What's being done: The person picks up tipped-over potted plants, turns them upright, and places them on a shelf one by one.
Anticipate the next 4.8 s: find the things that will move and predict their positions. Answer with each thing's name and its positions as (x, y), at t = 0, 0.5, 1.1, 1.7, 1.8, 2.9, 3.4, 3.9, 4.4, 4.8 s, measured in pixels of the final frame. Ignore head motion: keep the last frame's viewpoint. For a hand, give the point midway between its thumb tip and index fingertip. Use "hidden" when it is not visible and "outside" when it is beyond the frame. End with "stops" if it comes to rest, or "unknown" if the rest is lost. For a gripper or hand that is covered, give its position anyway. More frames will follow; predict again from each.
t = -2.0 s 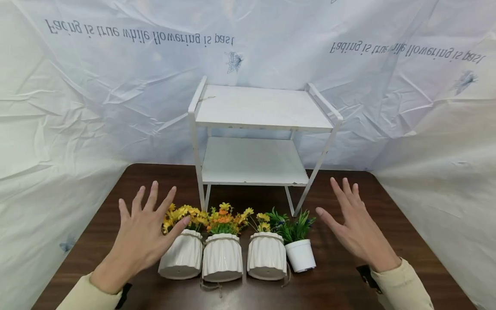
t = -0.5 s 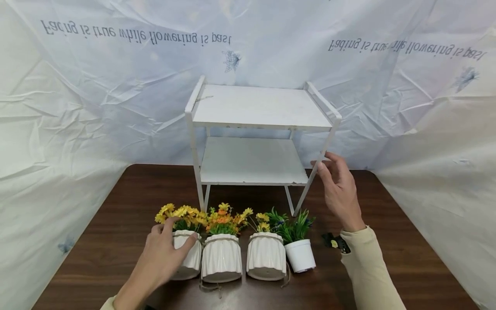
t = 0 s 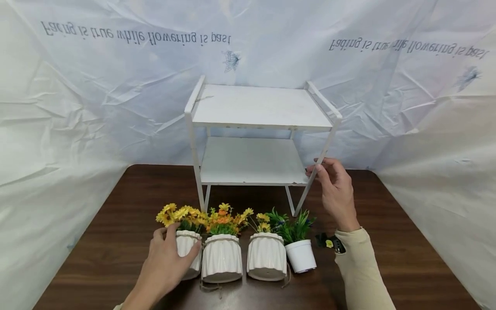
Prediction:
white ribbed pot with yellow flowers: (184, 242) (184, 242) (183, 242) (180, 243) (180, 243) (182, 240) (178, 236) (172, 234) (174, 231) (178, 226)
left hand: (188, 235) (184, 239) (187, 239) (184, 244) (184, 244) (186, 242) (180, 239) (176, 238) (176, 234) (179, 227)

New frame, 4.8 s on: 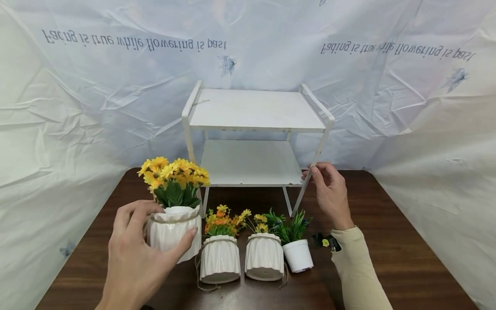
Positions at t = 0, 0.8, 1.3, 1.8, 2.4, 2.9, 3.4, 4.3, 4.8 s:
white ribbed pot with yellow flowers: (175, 221) (180, 203) (182, 197) (182, 183) (195, 161) (201, 138) (210, 117) (217, 90) (223, 86)
left hand: (177, 224) (184, 210) (185, 204) (185, 189) (196, 164) (206, 140) (214, 117) (224, 91) (230, 84)

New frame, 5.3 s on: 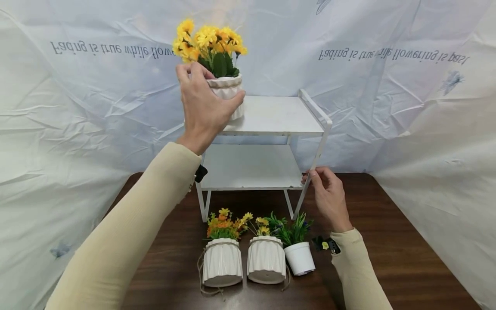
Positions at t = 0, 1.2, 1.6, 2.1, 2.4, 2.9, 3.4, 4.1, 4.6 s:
white ribbed pot with orange flowers: (222, 250) (222, 250) (222, 250) (222, 250) (222, 250) (222, 250) (222, 250) (222, 250) (236, 238)
left hand: (229, 84) (226, 89) (218, 101) (219, 134) (219, 153) (226, 180) (233, 208) (240, 230) (242, 238)

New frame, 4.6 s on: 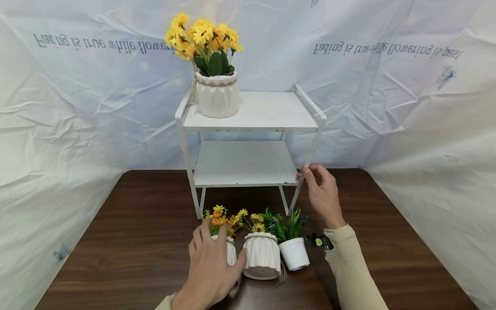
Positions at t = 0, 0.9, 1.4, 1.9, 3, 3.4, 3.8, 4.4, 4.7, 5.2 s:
white ribbed pot with orange flowers: (229, 246) (225, 248) (226, 249) (228, 250) (233, 232) (236, 225) (241, 215) (256, 203) (264, 199) hidden
left hand: (237, 239) (230, 247) (230, 249) (232, 251) (232, 236) (234, 230) (239, 222) (246, 209) (250, 206) (257, 200)

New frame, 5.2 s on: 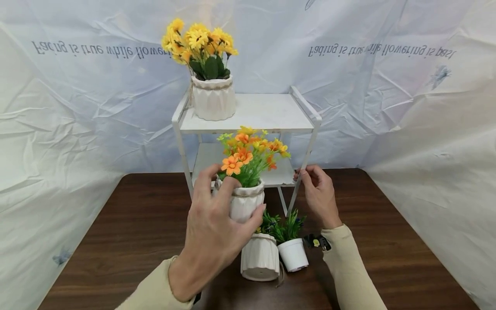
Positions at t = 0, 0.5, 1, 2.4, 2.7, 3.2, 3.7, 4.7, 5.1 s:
white ribbed pot with orange flowers: (246, 195) (259, 184) (267, 169) (277, 113) (285, 103) (288, 91) stops
left hand: (253, 201) (267, 192) (275, 175) (284, 118) (290, 107) (295, 93) (292, 89) stops

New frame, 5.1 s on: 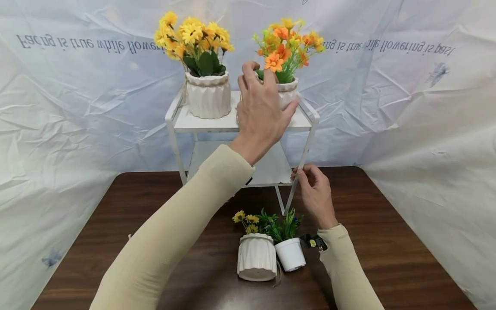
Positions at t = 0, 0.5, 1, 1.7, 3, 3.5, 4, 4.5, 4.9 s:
left hand: (288, 89) (274, 93) (271, 117) (256, 155) (181, 150) (185, 158) (187, 166) (187, 169) (187, 172)
right hand: (298, 171) (298, 171) (299, 171) (298, 171) (298, 171) (297, 171) (298, 171) (298, 174) (301, 187)

